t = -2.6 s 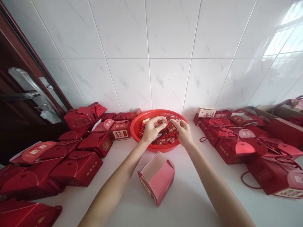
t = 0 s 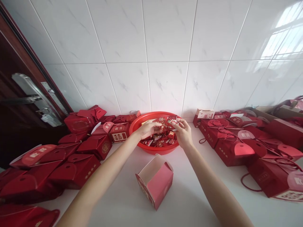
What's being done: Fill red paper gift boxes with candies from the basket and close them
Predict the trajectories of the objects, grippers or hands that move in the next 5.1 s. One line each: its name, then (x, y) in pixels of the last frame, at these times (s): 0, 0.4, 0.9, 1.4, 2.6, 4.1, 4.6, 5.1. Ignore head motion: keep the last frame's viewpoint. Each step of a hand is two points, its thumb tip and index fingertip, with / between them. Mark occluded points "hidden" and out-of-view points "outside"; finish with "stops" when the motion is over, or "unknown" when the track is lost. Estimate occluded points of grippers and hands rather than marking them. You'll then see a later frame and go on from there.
red paper gift box: (155, 182) (155, 182) (155, 182) (155, 182) (155, 182) (155, 182) (158, 178) (154, 173)
handful of red and white wrapped candies: (174, 124) (174, 123) (170, 125) (170, 122) (167, 120) (159, 153) (157, 158) (165, 174)
red candy packet with gold print: (160, 124) (159, 122) (158, 125) (156, 122) (154, 122) hidden (145, 149) (147, 144)
left hand: (164, 125)/(162, 125) (162, 124)/(161, 117) (167, 126)/(167, 128) (159, 122)/(158, 125) (161, 121)/(165, 120) (148, 163)/(139, 166) (153, 157)/(147, 159) (149, 148)/(145, 157)
right hand: (172, 122)/(177, 121) (172, 122)/(176, 121) (168, 124)/(172, 123) (172, 119)/(173, 119) (168, 122)/(173, 119) (162, 161)/(159, 157) (158, 163)/(155, 162) (167, 180)/(162, 182)

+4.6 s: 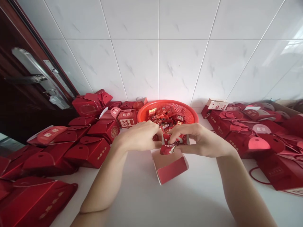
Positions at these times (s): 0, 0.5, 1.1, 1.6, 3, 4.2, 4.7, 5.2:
red paper gift box: (169, 165) (165, 159) (169, 160) (173, 158) (171, 157) (174, 160) stops
handful of red and white wrapped candies: (171, 146) (178, 162) (177, 147) (181, 141) (176, 158) hidden hidden hidden
red candy packet with gold print: (157, 136) (158, 131) (160, 133) (160, 131) (161, 129) (171, 123) (176, 130) (168, 155)
left hand: (165, 144)/(159, 146) (160, 136)/(156, 143) (161, 136)/(159, 144) (164, 136)/(163, 141) (165, 135)/(164, 139) (173, 129)/(174, 99) (162, 147)/(154, 152) (163, 168)/(160, 151)
right hand: (173, 151)/(169, 149) (181, 168)/(176, 169) (176, 152)/(175, 151) (178, 143)/(178, 144) (182, 157)/(176, 156) (176, 121)/(180, 124) (184, 130)/(187, 132) (177, 150)/(172, 152)

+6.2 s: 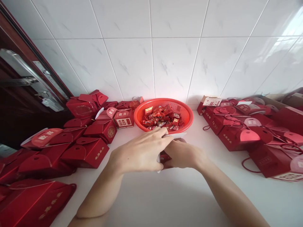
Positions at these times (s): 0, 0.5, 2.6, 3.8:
red candy packet with gold print: (164, 157) (166, 150) (167, 153) (167, 154)
left hand: (162, 165)/(172, 147) (158, 157)/(172, 139) (161, 166)/(174, 135) (160, 165)/(169, 143)
right hand: (165, 165)/(164, 159) (175, 147)/(173, 154) (175, 153)/(171, 156) (175, 152)/(172, 158)

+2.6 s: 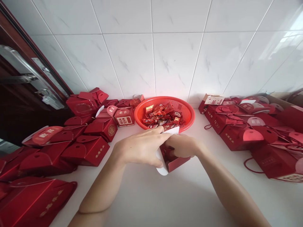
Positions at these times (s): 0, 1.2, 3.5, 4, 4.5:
red paper gift box: (172, 156) (173, 155) (171, 156) (172, 159) (176, 161)
red candy packet with gold print: (168, 153) (168, 153) (168, 159) (168, 159) hidden
left hand: (162, 166)/(175, 134) (161, 164)/(170, 142) (165, 162)/(171, 150) (163, 167)/(178, 148) (162, 166)/(179, 146)

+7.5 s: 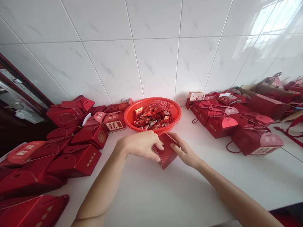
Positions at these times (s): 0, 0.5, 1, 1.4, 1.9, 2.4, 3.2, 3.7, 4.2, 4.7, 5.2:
red paper gift box: (166, 151) (165, 152) (165, 152) (164, 152) (163, 152) (163, 153) (163, 154) (164, 155) (163, 155) (166, 155) (170, 157)
right hand: (171, 144)/(165, 135) (171, 145)/(164, 136) (172, 142)/(168, 134) (173, 143)/(170, 142) (171, 149)/(166, 147) (171, 150)/(166, 147) (172, 147)/(167, 146) (172, 147)/(167, 146) (172, 147)/(167, 146) (172, 148)/(167, 146) (173, 147)/(174, 150)

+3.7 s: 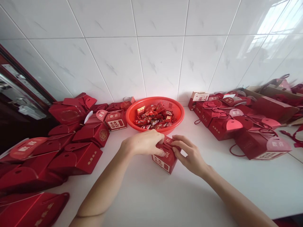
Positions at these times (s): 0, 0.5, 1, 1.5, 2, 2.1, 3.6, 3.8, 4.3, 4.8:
red paper gift box: (166, 156) (165, 156) (168, 156) (173, 158) (173, 159) (174, 159) (175, 160) (175, 159) (175, 159) (177, 156)
left hand: (163, 154)/(157, 148) (163, 154)/(156, 149) (168, 155)/(163, 148) (171, 164)/(166, 150) (170, 165)/(169, 150) (170, 168)/(169, 150) (172, 165)/(168, 148) (171, 165)/(169, 148) (170, 171)/(176, 140) (171, 168)/(175, 140)
right hand: (175, 148)/(169, 147) (174, 148)/(169, 147) (175, 149)/(170, 147) (176, 148)/(176, 151) (176, 149)/(177, 153) (176, 149)/(175, 153) (177, 148)/(176, 153) (176, 148)/(177, 154) (177, 150)/(180, 153) (181, 148)/(182, 149)

